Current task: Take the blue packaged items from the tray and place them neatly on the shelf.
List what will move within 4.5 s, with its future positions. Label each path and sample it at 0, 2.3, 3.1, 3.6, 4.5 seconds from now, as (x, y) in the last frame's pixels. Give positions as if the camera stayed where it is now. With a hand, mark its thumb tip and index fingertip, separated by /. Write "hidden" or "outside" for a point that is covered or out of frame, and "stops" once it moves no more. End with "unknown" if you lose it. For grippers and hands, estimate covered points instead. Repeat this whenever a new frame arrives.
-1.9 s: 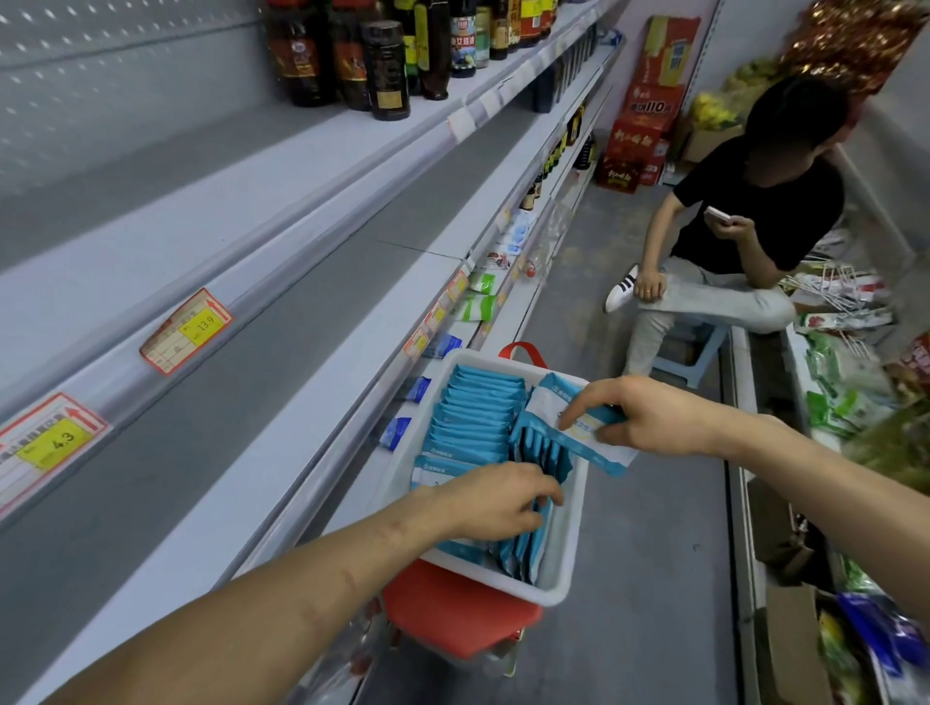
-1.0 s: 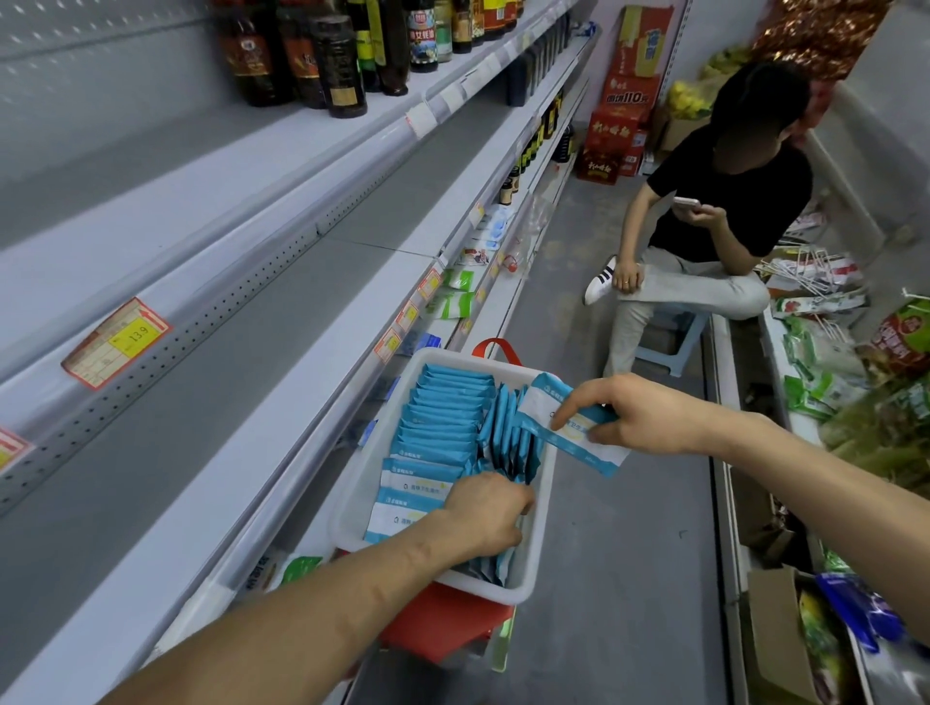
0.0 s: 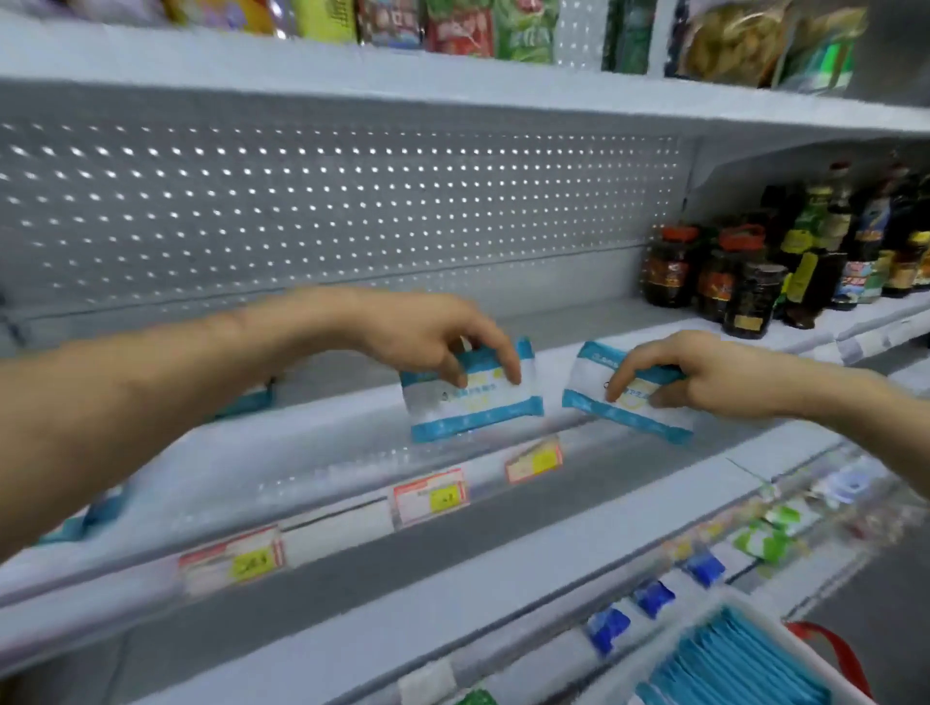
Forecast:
blue and white wipes packet: (629, 392) (227, 402) stops
left hand: (451, 375)/(501, 369) (194, 364)/(212, 365) (581, 441)/(627, 442) (695, 703)/outside (646, 698)/outside
right hand: (640, 395)/(601, 392) (384, 369)/(355, 374) (707, 524)/(666, 509) outside outside

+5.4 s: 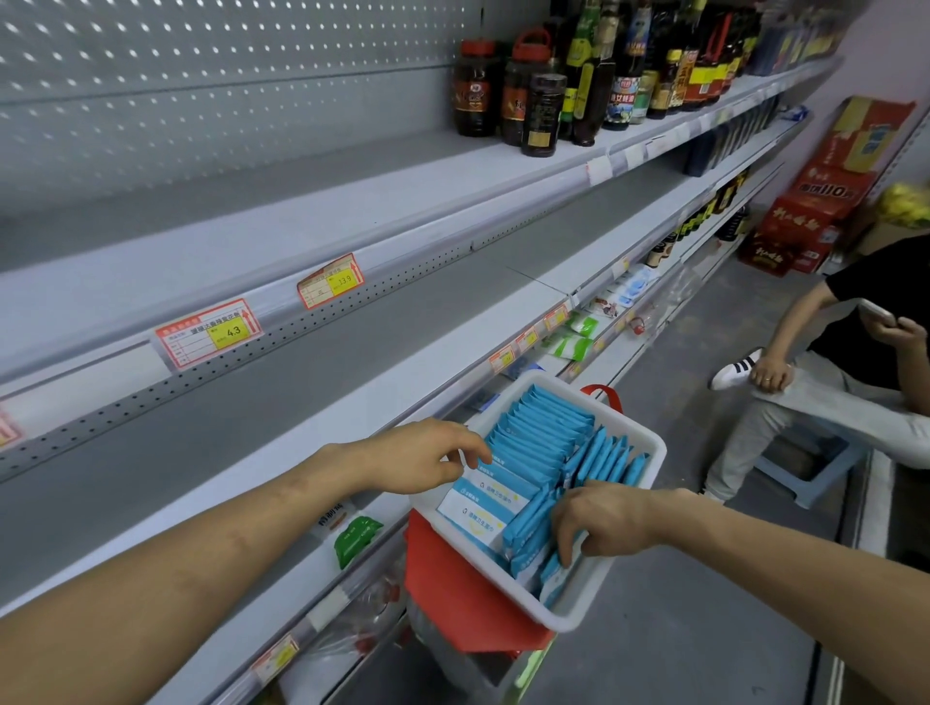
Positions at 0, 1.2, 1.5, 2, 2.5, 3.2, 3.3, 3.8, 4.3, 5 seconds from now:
blue and white wipes packet: (562, 564) (644, 436) (680, 456) (675, 448) (512, 320) (95, 222) (69, 237) outside outside outside
blue and white wipes packet: hidden (544, 550) (553, 561) (553, 554) (430, 392) outside outside outside hidden hidden
left hand: (457, 464)/(490, 459) (528, 523)/(556, 515) (552, 538)/(578, 526) (546, 543)/(578, 537) (418, 384)/(446, 380) outside outside outside outside outside
right hand: (591, 543)/(561, 561) (684, 446)/(644, 441) (722, 469)/(679, 460) (709, 456)/(664, 448) (547, 317)/(511, 326) (152, 203)/(96, 229) (128, 215)/(74, 245) (27, 233)/outside outside outside

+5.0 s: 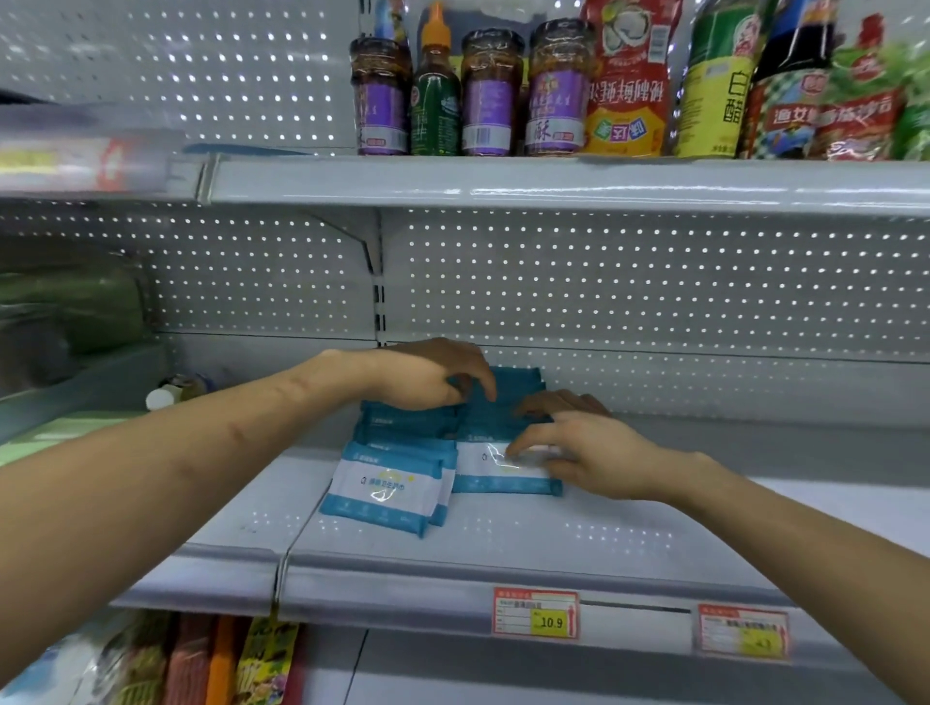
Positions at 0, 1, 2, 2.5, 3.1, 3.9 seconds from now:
left hand: (468, 394)/(501, 400) outside outside outside outside outside
right hand: (551, 458)/(519, 448) outside outside outside outside unknown

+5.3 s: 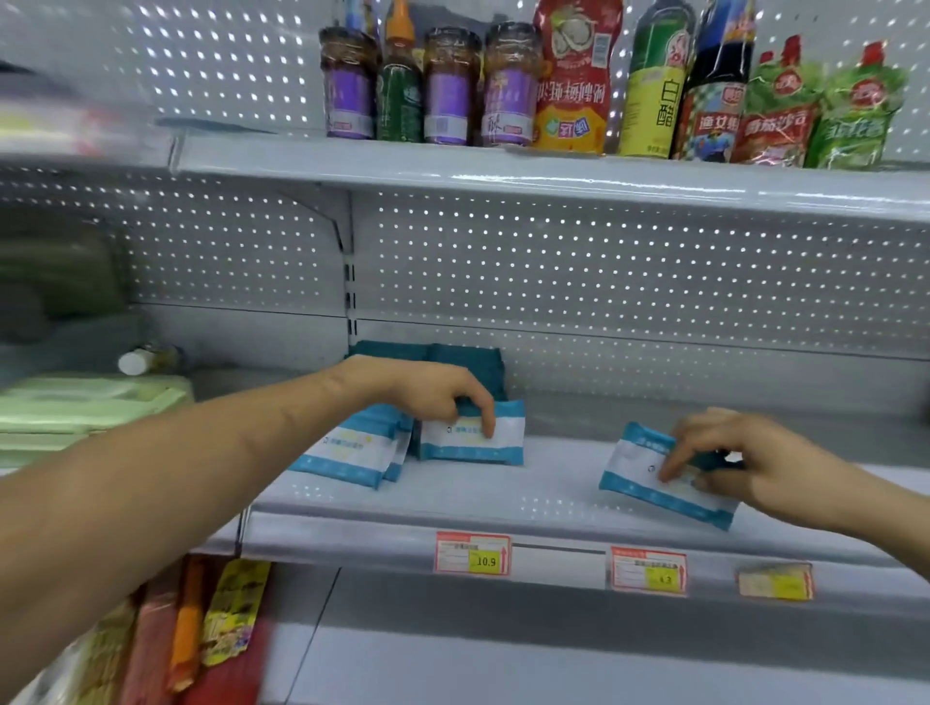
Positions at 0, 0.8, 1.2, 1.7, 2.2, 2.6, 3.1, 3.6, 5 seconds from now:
blue and white wipes packet: (671, 477) (472, 440) (451, 439) (468, 455) stops
blue and white wipes packet: (472, 433) (421, 432) hidden hidden hidden hidden hidden hidden hidden
left hand: (446, 414)/(488, 437) (404, 369)/(443, 375) (380, 363)/(421, 366) (492, 375)/(527, 376) (806, 543)/(882, 565) outside outside outside outside
right hand: (702, 480)/(670, 484) (501, 443)/(471, 447) (471, 438)/(444, 438) (558, 453)/(528, 440) outside outside outside outside outside

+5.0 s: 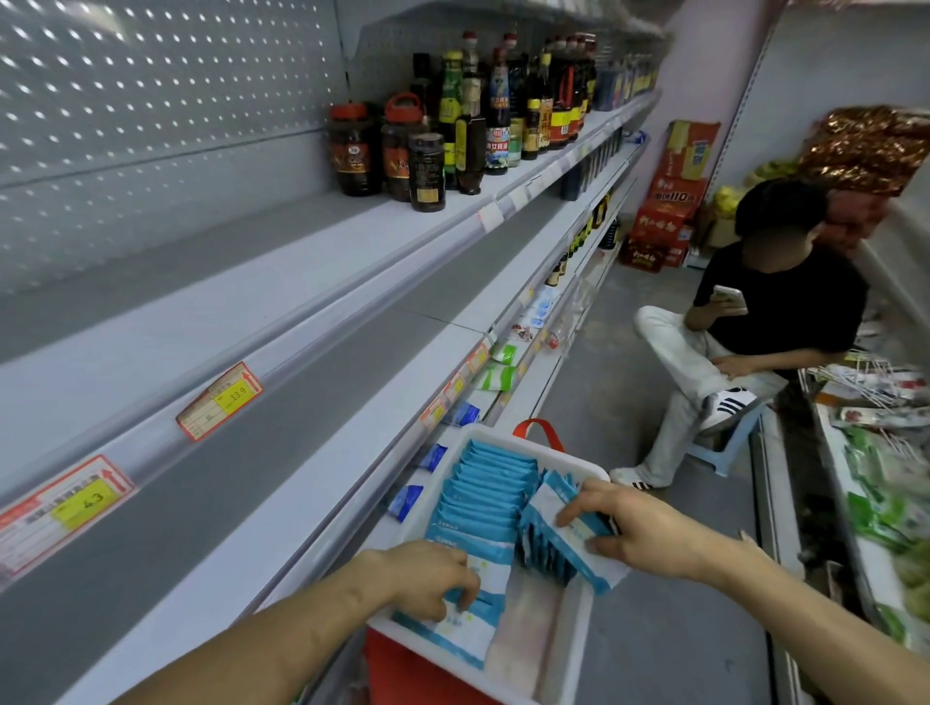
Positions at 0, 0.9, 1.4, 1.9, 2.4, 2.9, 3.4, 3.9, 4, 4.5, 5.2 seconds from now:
blue and white wipes packet: (575, 532) (573, 540) (517, 400) (219, 287) outside outside outside outside outside outside outside
blue and white wipes packet: (450, 616) (460, 604) (393, 421) outside outside outside outside outside outside outside hidden
left hand: (436, 608)/(459, 598) (437, 587)/(493, 603) (372, 412)/(438, 409) outside outside outside outside outside outside outside (151, 334)/(208, 313)
right hand: (590, 546)/(559, 520) (586, 545)/(553, 523) (532, 408)/(496, 396) (238, 300)/(167, 293) outside outside outside outside outside outside (248, 258)/(204, 237)

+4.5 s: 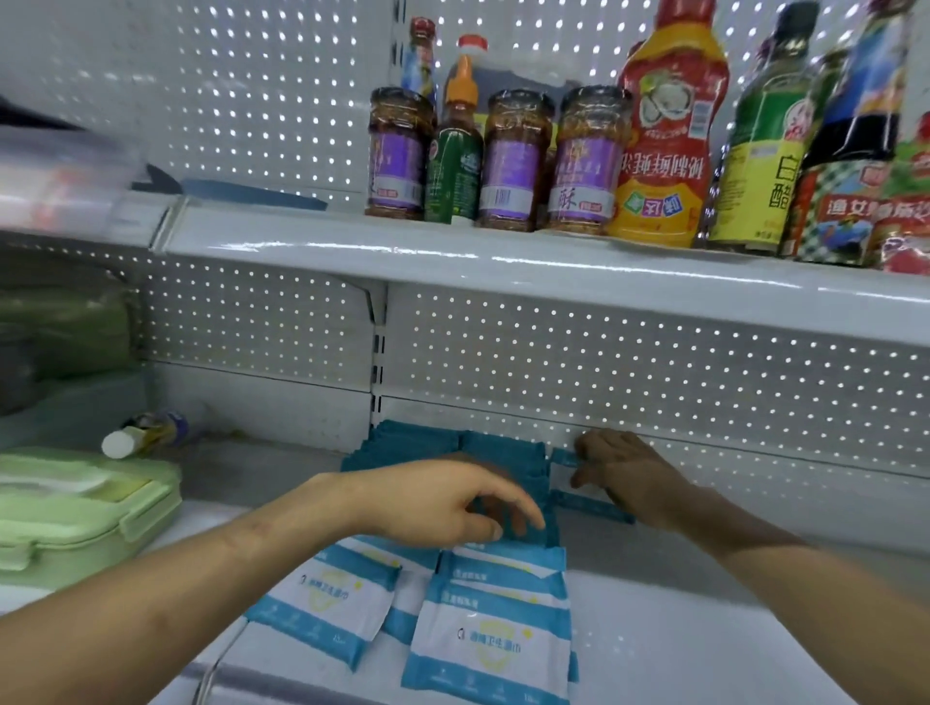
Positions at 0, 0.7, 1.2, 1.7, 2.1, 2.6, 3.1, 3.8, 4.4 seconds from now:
left hand: (504, 523)/(545, 518) outside outside outside outside outside outside outside outside
right hand: (625, 504)/(585, 490) outside unknown

